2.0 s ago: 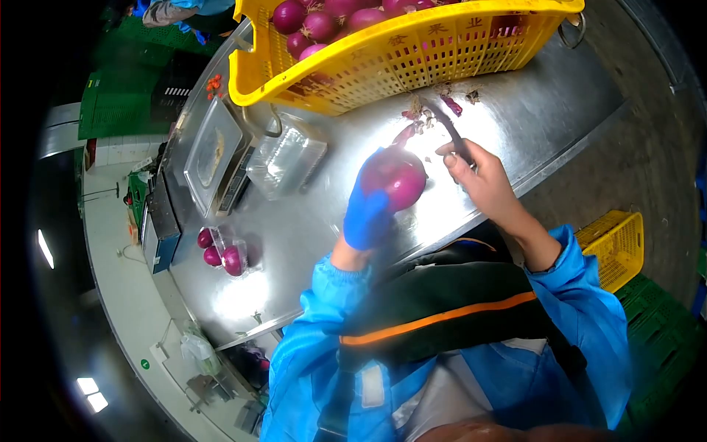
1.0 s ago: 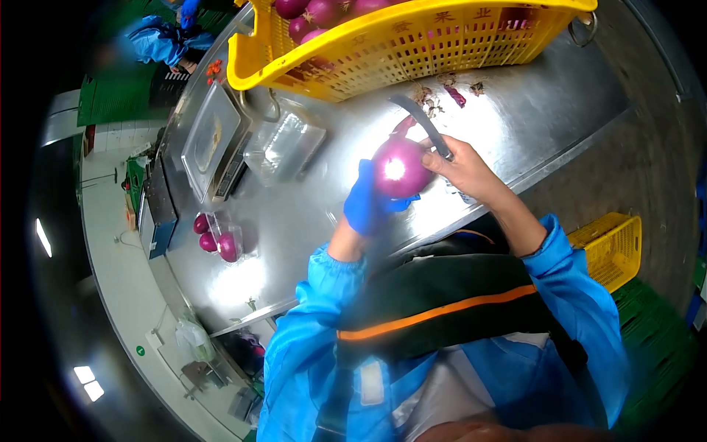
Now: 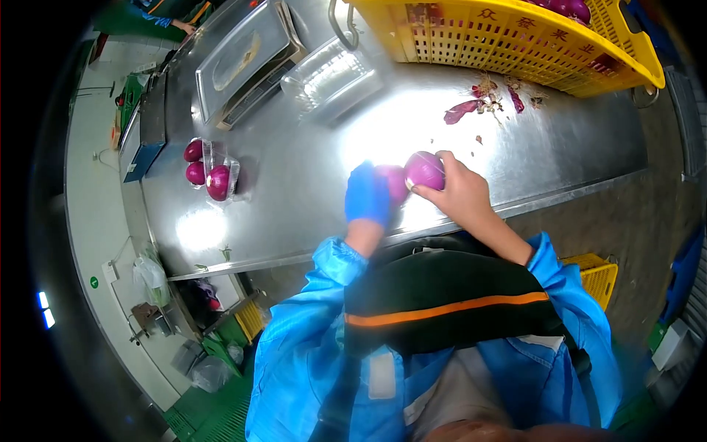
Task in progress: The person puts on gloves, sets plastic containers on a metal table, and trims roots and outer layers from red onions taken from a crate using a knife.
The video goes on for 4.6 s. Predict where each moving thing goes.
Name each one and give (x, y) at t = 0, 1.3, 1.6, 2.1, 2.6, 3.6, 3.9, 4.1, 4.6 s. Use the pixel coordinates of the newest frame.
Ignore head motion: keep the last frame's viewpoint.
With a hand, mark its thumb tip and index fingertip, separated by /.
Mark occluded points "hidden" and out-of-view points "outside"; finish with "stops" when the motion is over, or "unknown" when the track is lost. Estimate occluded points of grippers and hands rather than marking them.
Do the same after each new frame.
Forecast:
curved knife: hidden (412, 158) (367, 177) (348, 172) (349, 154) (457, 133) (492, 109) (496, 112) (508, 99)
peeled red onion: (425, 172) (402, 167) (328, 170) (233, 163) (191, 137) stops
peeled red onion: (390, 185) (369, 179) (306, 192) (232, 185) (218, 175) (195, 157) stops
clear plastic tray: (407, 193) (384, 179) (317, 185) (240, 172) (197, 145) stops
clear plastic tray: (328, 80) (328, 80) (328, 80) (328, 80) (328, 80) (327, 69) (423, 154) (431, 116) (431, 116)
left hand: (394, 182)/(380, 158) (341, 173)/(340, 164) (280, 187)/(278, 183) (245, 184)/(241, 171) (203, 143)/(193, 136) (340, 107)/(328, 110) (419, 166)/(417, 151) (417, 48)/(418, 23) outside
right hand: (422, 186)/(440, 161) (416, 181)/(416, 168) (375, 193)/(379, 171) (350, 185)/(352, 177) (348, 169)/(355, 166) (449, 151)/(447, 157) (484, 129)/(479, 135) (490, 129)/(485, 136) (502, 113)/(500, 119)

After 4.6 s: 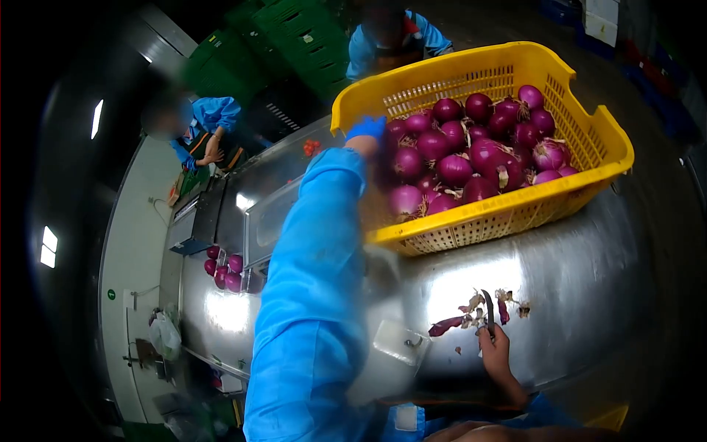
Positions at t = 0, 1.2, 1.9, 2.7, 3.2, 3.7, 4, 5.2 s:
curved knife: (490, 315) (468, 349) (474, 349) (461, 332) (442, 374) (454, 349) (448, 364) (450, 325)
red onion: hidden (414, 334) (421, 393) (428, 348) (423, 383) (430, 379) (429, 366) (390, 345)
left hand: (382, 149)/(380, 122) (401, 346)/(412, 302) (405, 399)/(435, 357) (425, 371)/(422, 320) (412, 394)/(431, 357) (414, 380)/(441, 357) (425, 381)/(426, 338) (412, 249)/(404, 209)
right hand: (481, 330)/(478, 334) (475, 358)/(473, 344) (485, 357)/(485, 351) (460, 354)/(451, 358) (462, 377)/(459, 365) (455, 372)/(455, 352) (463, 377)/(465, 366) (451, 342)/(447, 335)

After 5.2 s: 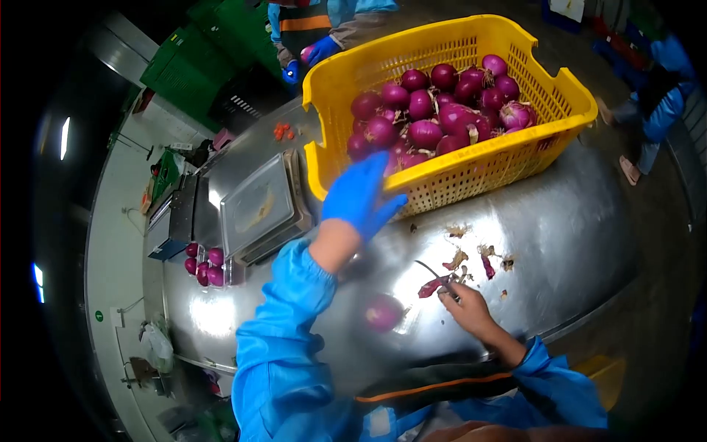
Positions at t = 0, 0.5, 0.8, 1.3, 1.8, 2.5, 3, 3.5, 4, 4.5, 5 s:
curved knife: (440, 280) (453, 264) (462, 265) (469, 264) (501, 232) (461, 315) (470, 317) (484, 324) (495, 312) (467, 322) (467, 320)
dark red onion: (424, 135) (424, 135) (431, 137) (429, 72) (439, 251) (423, 312) (437, 332) (447, 319) (455, 303) (439, 310) (439, 325)
left hand: (395, 202)/(385, 164) (426, 124)/(426, 91) (447, 135)/(458, 101) (444, 84)/(430, 59) (435, 260)/(451, 228) (435, 335)/(421, 289) (446, 357)/(446, 306) (464, 345)/(443, 280) (449, 317)/(463, 297) (446, 328)/(442, 286) (446, 341)/(449, 298)
right hand: (444, 296)/(438, 290) (453, 276)/(452, 272) (461, 277)/(461, 275) (468, 277)/(467, 277) (480, 270)/(487, 239) (473, 319)/(475, 308) (484, 320)/(486, 315) (476, 318)/(483, 306) (477, 318)/(481, 289) (483, 324)/(483, 312) (487, 322)/(485, 307)

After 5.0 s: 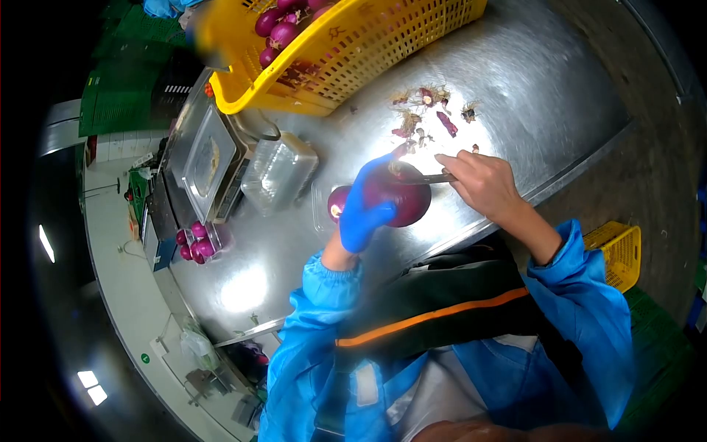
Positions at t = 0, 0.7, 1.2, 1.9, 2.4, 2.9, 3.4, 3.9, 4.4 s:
curved knife: (428, 179) (430, 179) (453, 148) (428, 179) (435, 160) (430, 177) (446, 170) (428, 168) (425, 182)
dark red onion: (398, 194) (393, 179) (388, 177) (377, 164) (387, 169) (383, 168) (393, 173) (407, 172) (409, 173)
left hand: (394, 204)/(391, 157) (401, 193)/(375, 153) (399, 195)/(361, 152) (373, 169)/(375, 144) (389, 173)/(375, 148) (386, 170)/(377, 147) (398, 180)/(382, 155) (413, 181)/(392, 156) (415, 186)/(394, 156)
right hand: (454, 177)/(442, 158) (443, 185)/(436, 165) (454, 171)/(450, 151) (457, 183)/(450, 168) (463, 175)/(456, 154) (459, 178)/(451, 161) (427, 176)/(431, 158) (422, 174)/(425, 164) (426, 185)/(423, 175)

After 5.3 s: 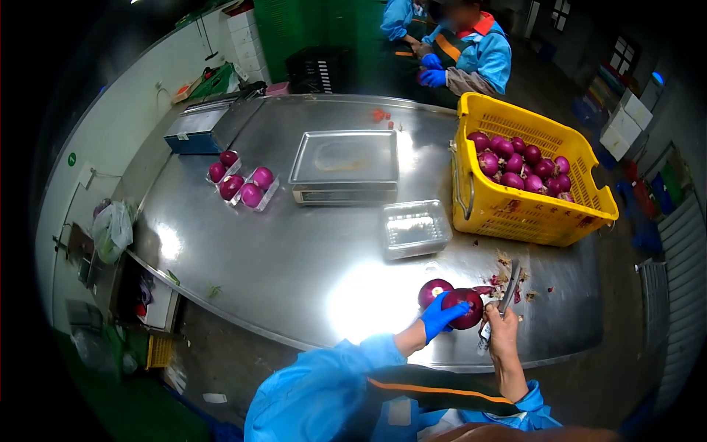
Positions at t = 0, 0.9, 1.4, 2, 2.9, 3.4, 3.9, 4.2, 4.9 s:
curved knife: (507, 296) (450, 294) (470, 294) (540, 320) (545, 304) (533, 313) (520, 324) (523, 319) (532, 312)
dark red onion: (463, 308) (425, 307) (427, 309) (487, 309) (517, 306) (516, 312) (511, 303) (511, 305) (514, 317)
left hand: (463, 309)/(458, 293) (428, 314)/(427, 289) (427, 308)/(438, 296) (488, 308)/(493, 298) (524, 301)/(519, 293) (521, 314)/(518, 297) (514, 294)/(511, 293) (515, 294)/(511, 293) (522, 310)/(514, 296)
right hand: (487, 306)/(485, 309) (433, 308)/(435, 310) (447, 308)/(448, 309) (523, 319)/(519, 322) (528, 324)/(532, 314) (537, 312)/(541, 312) (530, 333)/(538, 321) (531, 328)/(538, 317) (533, 308)/(538, 309)

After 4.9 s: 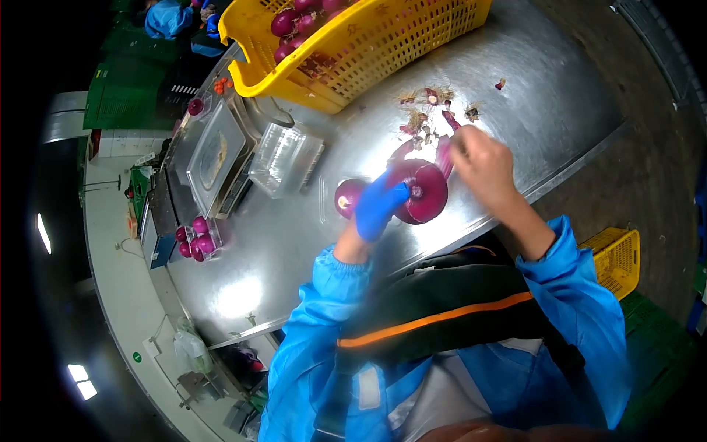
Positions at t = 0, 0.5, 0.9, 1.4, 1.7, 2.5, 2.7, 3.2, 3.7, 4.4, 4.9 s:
curved knife: (454, 157) (460, 144) (438, 182) (468, 128) (422, 148) (450, 162) (443, 175) (454, 164) (447, 168) (411, 157) (454, 165)
dark red onion: (416, 191) (430, 159) (396, 170) (415, 179) (409, 171) (397, 165) (399, 165) (406, 165) (397, 173) (415, 183) (408, 179)
left hand: (407, 186)/(410, 155) (411, 172)/(414, 144) (391, 174)/(392, 152) (414, 180)/(408, 153) (431, 182)/(421, 152) (400, 166)/(407, 145) (394, 165)/(400, 148) (403, 162)/(404, 144) (392, 165)/(398, 154) (424, 181)/(416, 156) (409, 182)/(405, 151)
right hand: (450, 153)/(458, 150) (451, 162)/(445, 148) (468, 184)/(461, 166) (470, 156)/(463, 147) (444, 177)/(443, 170) (470, 172)/(474, 161) (475, 179)/(471, 162) (458, 169)/(456, 160) (448, 172)/(445, 180) (436, 161)/(442, 158) (433, 168)/(442, 153)

